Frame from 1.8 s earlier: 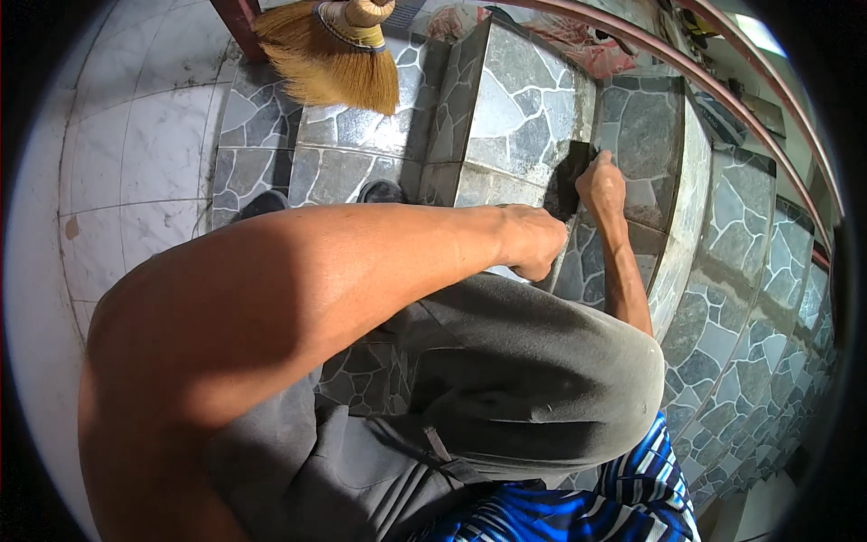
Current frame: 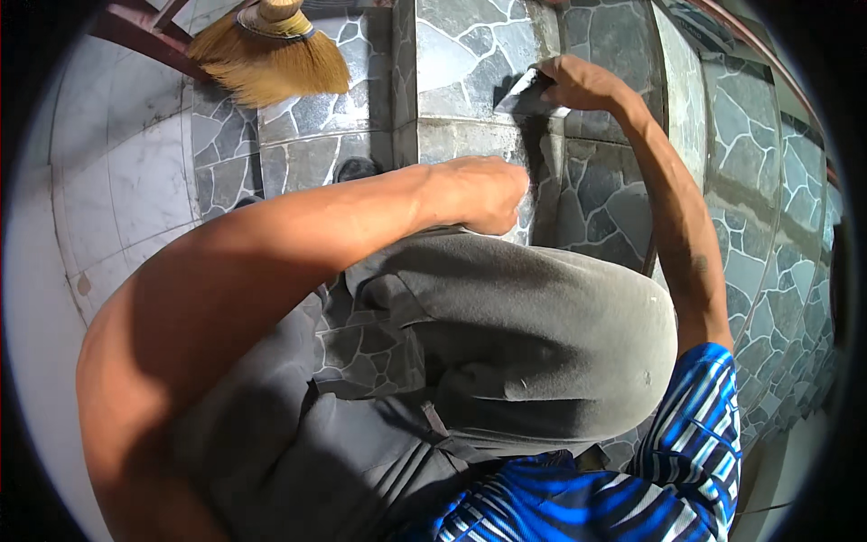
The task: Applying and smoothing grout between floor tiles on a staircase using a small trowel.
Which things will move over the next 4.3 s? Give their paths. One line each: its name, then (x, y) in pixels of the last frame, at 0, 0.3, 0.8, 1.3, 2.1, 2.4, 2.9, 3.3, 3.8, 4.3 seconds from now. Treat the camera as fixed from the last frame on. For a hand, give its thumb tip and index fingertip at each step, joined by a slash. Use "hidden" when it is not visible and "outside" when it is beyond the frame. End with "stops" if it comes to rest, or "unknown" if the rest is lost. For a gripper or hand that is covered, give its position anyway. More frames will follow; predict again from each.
flat metal grout scraper: (530, 95) (531, 97) (533, 98) (530, 95) (474, 75) (581, 62) (651, 285) (692, 205) (687, 168) (717, 138)
left hand: (505, 207)/(503, 205) (500, 213)/(499, 206) (500, 213)/(501, 207) (500, 213)/(502, 209) (497, 219)/(495, 215) (464, 137)/(462, 133) unknown
right hand: (547, 88)/(542, 66) (543, 94)/(553, 78) (547, 93)/(555, 82) (541, 93)/(549, 78) (494, 69)/(487, 54) (606, 78)/(608, 65) (676, 273)/(670, 260) (729, 209)/(709, 181) (726, 158)/(711, 132) (745, 144)/(730, 124)

